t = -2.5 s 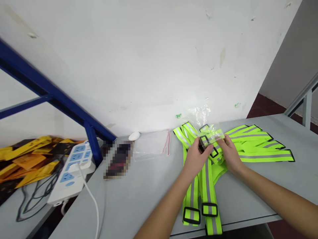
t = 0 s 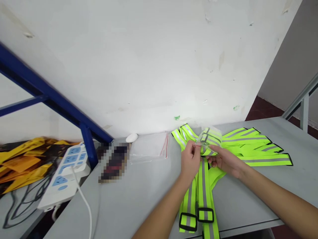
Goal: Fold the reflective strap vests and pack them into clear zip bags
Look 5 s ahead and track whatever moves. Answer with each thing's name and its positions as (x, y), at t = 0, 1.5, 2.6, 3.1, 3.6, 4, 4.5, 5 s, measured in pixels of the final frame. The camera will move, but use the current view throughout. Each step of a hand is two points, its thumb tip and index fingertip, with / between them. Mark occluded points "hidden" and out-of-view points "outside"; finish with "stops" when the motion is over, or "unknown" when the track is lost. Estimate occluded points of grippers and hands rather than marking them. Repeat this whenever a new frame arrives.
clear zip bag: (210, 139) (205, 140) (218, 154) (202, 164) (203, 166) (205, 168) (208, 170) (209, 172)
folded neon reflective strap vest: (210, 142) (205, 142) (220, 160) (203, 168) (203, 170) (205, 172) (208, 173) (210, 176)
left hand: (200, 145)/(198, 151) (192, 142)/(194, 139) (207, 138)/(208, 135) (189, 139)/(196, 143) (188, 139)/(195, 141) (187, 140)/(197, 140) (191, 141)/(199, 139) (201, 144)/(203, 145)
right hand: (209, 146)/(207, 152) (214, 156)/(207, 152) (222, 122)/(222, 130) (209, 138)/(212, 146) (210, 139)/(214, 145) (208, 141)/(213, 148) (206, 142)/(213, 149) (204, 146)/(209, 151)

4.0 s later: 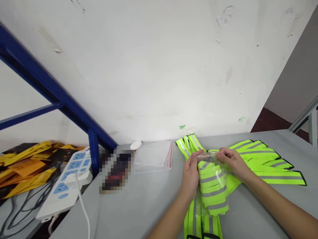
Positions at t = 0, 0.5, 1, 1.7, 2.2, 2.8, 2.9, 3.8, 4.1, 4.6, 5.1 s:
clear zip bag: (213, 183) (216, 185) (217, 187) (216, 187) (216, 185) (218, 184) (216, 185) (217, 186) (221, 189) (214, 183) (211, 179)
folded neon reflective strap vest: (213, 187) (216, 189) (218, 192) (217, 191) (218, 189) (219, 187) (217, 189) (218, 190) (222, 194) (215, 187) (212, 182)
left hand: (195, 151)/(203, 151) (199, 153)/(206, 151) (208, 157)/(210, 157) (205, 155)/(205, 159) (199, 151)/(203, 155) (203, 153)/(204, 156) (202, 154)/(204, 159) (207, 156)/(206, 159) (209, 159)/(206, 163) (201, 153)/(201, 159) (195, 148)/(201, 150)
right hand: (216, 153)/(221, 161) (214, 155)/(220, 162) (211, 159)/(216, 164) (214, 156)/(217, 162) (215, 154)/(220, 160) (215, 153)/(220, 159) (215, 153)/(219, 160) (213, 158)/(211, 162) (212, 160)/(213, 161) (217, 155)/(221, 159) (219, 150)/(222, 157)

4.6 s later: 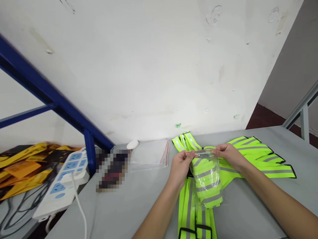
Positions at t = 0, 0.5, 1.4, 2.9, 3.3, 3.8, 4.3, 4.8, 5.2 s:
clear zip bag: (207, 179) (204, 175) (214, 143) (214, 142) (215, 142) (210, 141) (208, 142) (213, 140) (213, 140)
folded neon reflective strap vest: (208, 183) (206, 178) (212, 143) (213, 142) (212, 141) (208, 141) (206, 142) (211, 140) (211, 140)
neon reflective strap vest with black buckles: (226, 168) (226, 168) (226, 168) (226, 168) (226, 168) (226, 168) (226, 168) (226, 168) (207, 186)
left hand: (195, 150)/(196, 156) (188, 145)/(195, 148) (212, 169)/(215, 169) (215, 143)/(207, 135) (209, 143)/(202, 128) (203, 151)/(207, 149) (200, 171)/(201, 156) (200, 166)/(202, 153) (200, 165)/(200, 150)
right hand: (210, 152)/(214, 156) (212, 147)/(216, 154) (215, 149)/(211, 143) (213, 146)/(211, 134) (217, 146)/(213, 133) (214, 147)/(212, 136) (205, 146)/(203, 136) (207, 238)/(193, 205) (202, 210)/(194, 202)

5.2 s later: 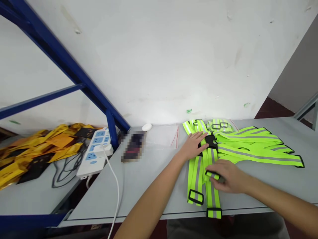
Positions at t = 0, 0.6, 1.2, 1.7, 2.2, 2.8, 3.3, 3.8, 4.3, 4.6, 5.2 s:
neon reflective strap vest with black buckles: (222, 150) (219, 150) (218, 145) (218, 149) (216, 147) (213, 145) (213, 148) (216, 147) (215, 146) (215, 142) (215, 142)
left hand: (208, 145)/(208, 133) (211, 158)/(211, 163) (205, 140)/(203, 146) (205, 142)/(203, 136) (199, 139)/(199, 133) (201, 137)/(193, 128) (200, 137)/(194, 129) (203, 139)/(202, 133) (203, 137)/(198, 131) (202, 137)/(195, 129) (208, 148)/(211, 139)
right hand: (211, 176)/(204, 171) (212, 135)/(213, 129) (215, 157)/(219, 158) (214, 144)/(218, 147) (212, 138)/(217, 144) (210, 150)/(210, 153) (210, 186)/(203, 184) (210, 138)/(210, 144) (211, 134)/(210, 141) (205, 160)/(200, 149) (213, 145)/(208, 145)

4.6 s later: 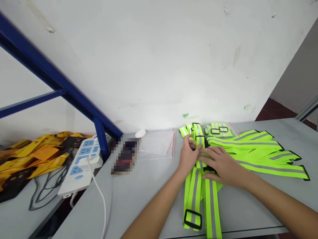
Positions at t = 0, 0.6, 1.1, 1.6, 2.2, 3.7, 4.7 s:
neon reflective strap vest with black buckles: (215, 148) (215, 149) (219, 159) stops
left hand: (201, 144)/(193, 135) (208, 158)/(210, 146) (202, 163)/(214, 157) (210, 173)/(215, 158) (198, 155)/(206, 155) (210, 151)/(202, 141) (204, 145)/(204, 143)
right hand: (205, 173)/(199, 159) (213, 155)/(207, 155) (211, 137)/(210, 143) (195, 126)/(197, 126) (211, 152)/(204, 151) (206, 131)/(205, 127) (213, 145)/(213, 136)

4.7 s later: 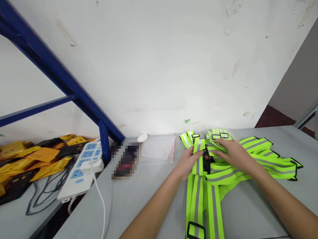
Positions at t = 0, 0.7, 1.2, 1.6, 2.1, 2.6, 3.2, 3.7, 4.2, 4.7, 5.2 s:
neon reflective strap vest with black buckles: (220, 165) (225, 154) (214, 149) (209, 153) (214, 152) (217, 155) (220, 156) (215, 160) (207, 160) (215, 173) (226, 167)
left hand: (205, 150)/(206, 148) (193, 144)/(194, 142) (185, 141)/(189, 138) (183, 147)/(185, 144) (185, 148)/(187, 145) (191, 149)/(191, 146) (190, 148)/(190, 142) (194, 153)/(196, 149) (191, 165)/(196, 161) (204, 176)/(207, 153) (217, 169)/(217, 158)
right hand: (215, 150)/(214, 142) (256, 148)/(255, 141) (258, 129)/(256, 132) (244, 142)/(251, 144) (252, 133)/(256, 130) (256, 136)/(259, 137) (271, 148)/(275, 154) (194, 177)/(192, 157) (200, 175)/(193, 159) (219, 185)/(216, 175) (233, 169)/(232, 163)

